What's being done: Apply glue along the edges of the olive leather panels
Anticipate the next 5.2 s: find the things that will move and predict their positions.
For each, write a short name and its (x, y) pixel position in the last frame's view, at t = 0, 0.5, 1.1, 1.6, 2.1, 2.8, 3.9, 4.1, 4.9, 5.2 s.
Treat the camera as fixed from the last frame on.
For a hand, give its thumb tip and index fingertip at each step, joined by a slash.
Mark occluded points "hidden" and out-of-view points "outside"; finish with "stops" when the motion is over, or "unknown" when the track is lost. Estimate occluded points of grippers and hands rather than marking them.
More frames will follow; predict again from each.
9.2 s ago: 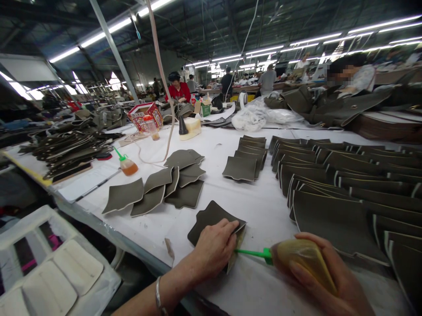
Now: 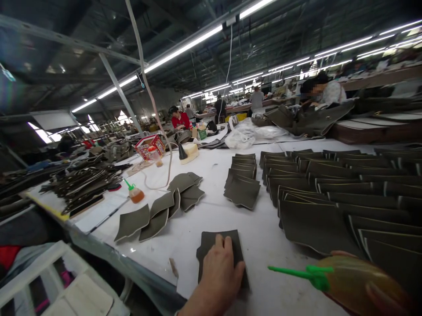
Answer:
glue bottle with green nozzle: hidden hidden (296, 253) (281, 243) (279, 240) (282, 246) (285, 270) (285, 275) (291, 269) (288, 271)
olive leather panel: (220, 250) (212, 251) (211, 247) (216, 241) stops
left hand: (237, 260)/(229, 241) (239, 266)/(231, 242) (227, 251)/(236, 246) (231, 249)/(239, 242) (231, 251)/(241, 244) (232, 246)/(240, 242) (230, 250)/(238, 239) stops

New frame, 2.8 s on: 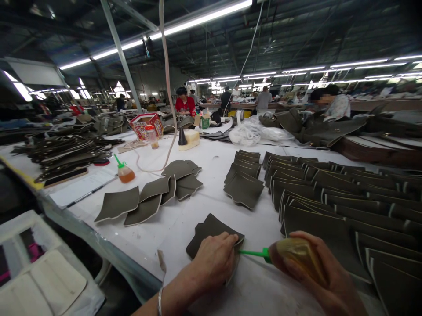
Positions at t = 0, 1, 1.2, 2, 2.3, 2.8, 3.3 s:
glue bottle with green nozzle: (295, 258) (294, 284) (294, 290) (299, 283) (295, 284) (296, 277) (296, 261)

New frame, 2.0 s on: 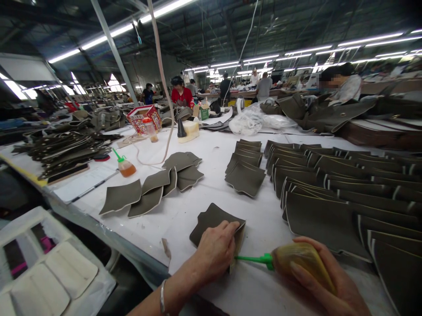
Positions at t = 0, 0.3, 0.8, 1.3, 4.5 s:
glue bottle with green nozzle: (300, 265) (296, 266) (298, 259) (297, 245) hidden
olive leather panel: (216, 227) (217, 226) (215, 227) (216, 226) (248, 181)
left hand: (232, 236)/(241, 228) (231, 237)/(241, 226) (231, 233)/(243, 222) (231, 234)/(245, 224) (249, 172)/(230, 161)
right hand: (295, 257)/(296, 243) (292, 255)/(294, 242) (293, 250)/(296, 239) (290, 240)/(298, 227) unknown

